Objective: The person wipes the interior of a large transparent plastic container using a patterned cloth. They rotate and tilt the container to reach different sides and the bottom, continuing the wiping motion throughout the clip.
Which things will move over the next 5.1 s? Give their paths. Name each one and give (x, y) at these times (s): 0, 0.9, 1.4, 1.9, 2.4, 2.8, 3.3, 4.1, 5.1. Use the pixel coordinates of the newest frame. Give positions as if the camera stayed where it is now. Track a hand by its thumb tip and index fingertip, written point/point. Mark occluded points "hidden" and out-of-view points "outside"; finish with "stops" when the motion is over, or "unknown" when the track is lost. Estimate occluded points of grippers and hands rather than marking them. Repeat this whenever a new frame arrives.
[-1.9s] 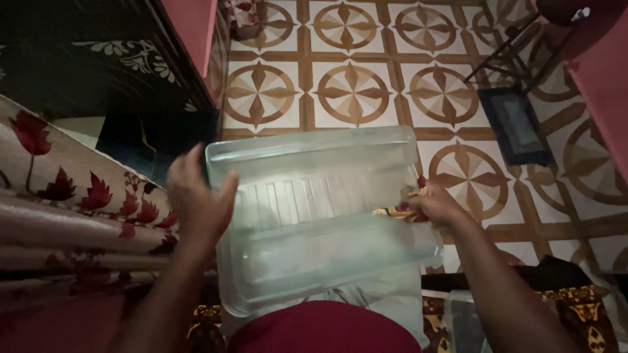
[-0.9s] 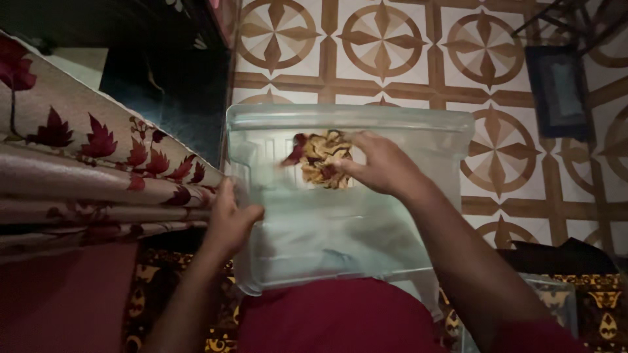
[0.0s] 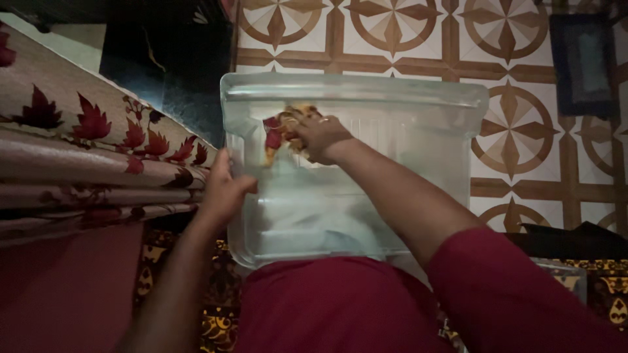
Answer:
yellow and red patterned cloth: (289, 129) (380, 136) (384, 123) (395, 122) (421, 121) (388, 164) (364, 157) (339, 206) (358, 222)
left hand: (252, 184)/(245, 158) (261, 183)/(252, 162) (263, 186)/(253, 165) (264, 186)/(254, 161) (262, 185)/(251, 161) (262, 184)/(249, 162) (265, 177)/(255, 153) (268, 181)/(255, 159) (263, 183)/(251, 158)
right hand: (301, 150)/(288, 127) (391, 149)/(394, 139) (373, 145)/(370, 139) (385, 143)/(382, 122) (413, 140)/(418, 135) (387, 176)/(391, 163) (334, 168)/(342, 175) (364, 233)/(364, 238) (364, 234)/(355, 230)

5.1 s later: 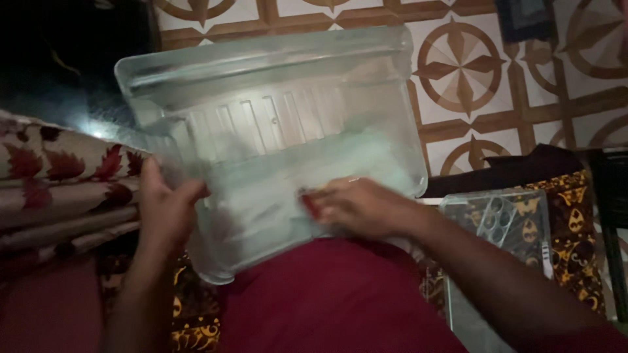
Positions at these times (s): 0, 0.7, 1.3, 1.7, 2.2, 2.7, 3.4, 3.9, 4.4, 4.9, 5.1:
yellow and red patterned cloth: (316, 202) (370, 141) (356, 128) (335, 122) (328, 116) (244, 143) (307, 115) (230, 151) (327, 104) (206, 157) (214, 158)
left hand: (201, 184)/(182, 158) (205, 187)/(185, 159) (205, 188)/(187, 157) (208, 187)/(187, 163) (202, 189)/(182, 163) (203, 187)/(183, 163) (204, 190)/(183, 164) (204, 197)/(183, 172) stops
right hand: (323, 214)/(316, 211) (388, 150)/(380, 134) (378, 135)/(380, 124) (315, 129)/(329, 125) (315, 134)/(332, 129) (240, 150)/(257, 159) (297, 139)/(303, 130) (237, 163)/(228, 156) (323, 121)/(331, 103) (215, 176)/(206, 168) (221, 170)/(217, 166)

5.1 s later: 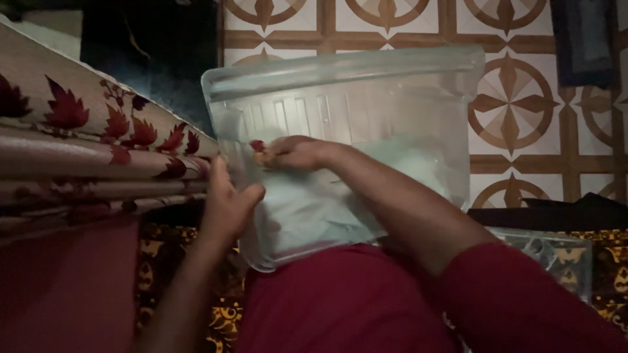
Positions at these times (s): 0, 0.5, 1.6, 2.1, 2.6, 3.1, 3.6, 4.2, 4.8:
yellow and red patterned cloth: (263, 152) (385, 136) (286, 154) (262, 146) (258, 179) (259, 170) (258, 159) (292, 237) (310, 246)
left hand: (260, 187)/(241, 157) (261, 183)/(246, 152) (259, 170)/(246, 153) (243, 165)/(240, 155) (239, 172)/(235, 156) (240, 172)/(239, 157) (242, 171)/(240, 158) (242, 176)/(238, 161) (244, 165)/(240, 159)
right hand: (269, 164)/(264, 160) (386, 147)/(392, 145) (277, 163)/(275, 158) (256, 162)/(252, 155) (270, 187)/(253, 192) (268, 182)/(253, 177) (266, 175)/(252, 171) (309, 246)/(286, 250) (309, 261)/(310, 252)

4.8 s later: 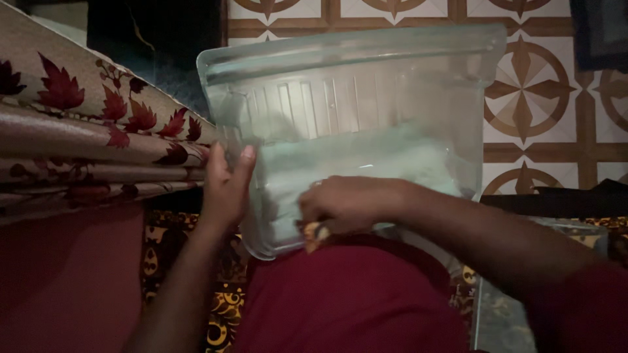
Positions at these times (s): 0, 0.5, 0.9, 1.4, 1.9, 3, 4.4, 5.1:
large transparent plastic container: (353, 137) (349, 134) (342, 136) (342, 129) (344, 133) (346, 131) (347, 124) (343, 135)
yellow and red patterned cloth: (314, 232) (323, 222) (440, 193) (398, 145) (369, 118) (382, 114) (376, 79) (404, 139)
left hand: (249, 149)/(245, 144) (256, 130)/(251, 125) (253, 154)/(244, 143) (253, 160)/(241, 137) (256, 158)/(246, 139) (258, 152)/(248, 137) (257, 154)/(246, 137) (263, 145)/(256, 137)
right hand: (313, 248)/(314, 239) (333, 212)/(326, 208) (449, 206)/(450, 194) (393, 120)/(402, 115) (362, 138)/(371, 136) (388, 137)/(390, 131) (378, 80)/(388, 71) (426, 151)/(422, 153)

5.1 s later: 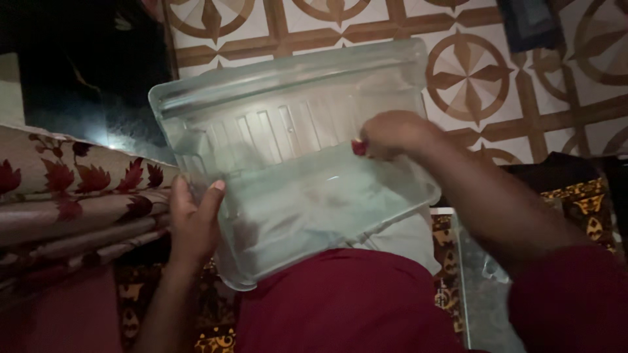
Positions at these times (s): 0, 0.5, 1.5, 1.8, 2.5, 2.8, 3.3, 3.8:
large transparent plastic container: (299, 157) (301, 160) (297, 163) (303, 162) (294, 147) (283, 153) (272, 133) (279, 150)
yellow and red patterned cloth: (361, 147) (383, 129) (254, 262) (275, 255) (182, 161) (221, 232) (212, 157) (213, 122)
left hand: (219, 183)/(211, 175) (220, 187)/(210, 178) (213, 185)/(204, 176) (220, 185)/(203, 177) (175, 197)/(207, 181) (118, 196)/(204, 185) (130, 171)/(219, 151) (132, 171)/(233, 147)
right hand: (383, 155)/(380, 157) (382, 143)/(384, 123) (259, 280)/(253, 274) (275, 264)/(267, 259) (171, 173)/(189, 142) (207, 257)/(212, 211) (206, 165)/(214, 151) (206, 133)/(219, 119)

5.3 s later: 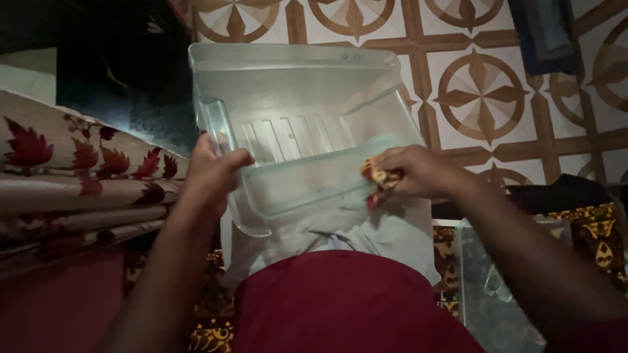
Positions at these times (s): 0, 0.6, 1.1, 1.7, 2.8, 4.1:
large transparent plastic container: (304, 135) (301, 140) (303, 139) (281, 149) (287, 148) (304, 156)
yellow and red patterned cloth: (380, 179) (370, 189) (435, 170) (432, 121) (436, 208) (436, 129)
left hand: (249, 158)/(229, 138) (239, 177)/(224, 152) (240, 180)/(225, 153) (185, 194)/(183, 161) (192, 182)/(189, 158) (209, 176)/(192, 170)
right hand: (381, 195)/(372, 177) (377, 211)/(361, 185) (437, 185)/(438, 161) (423, 134)/(430, 114) (428, 220)/(428, 202) (428, 139)/(425, 131)

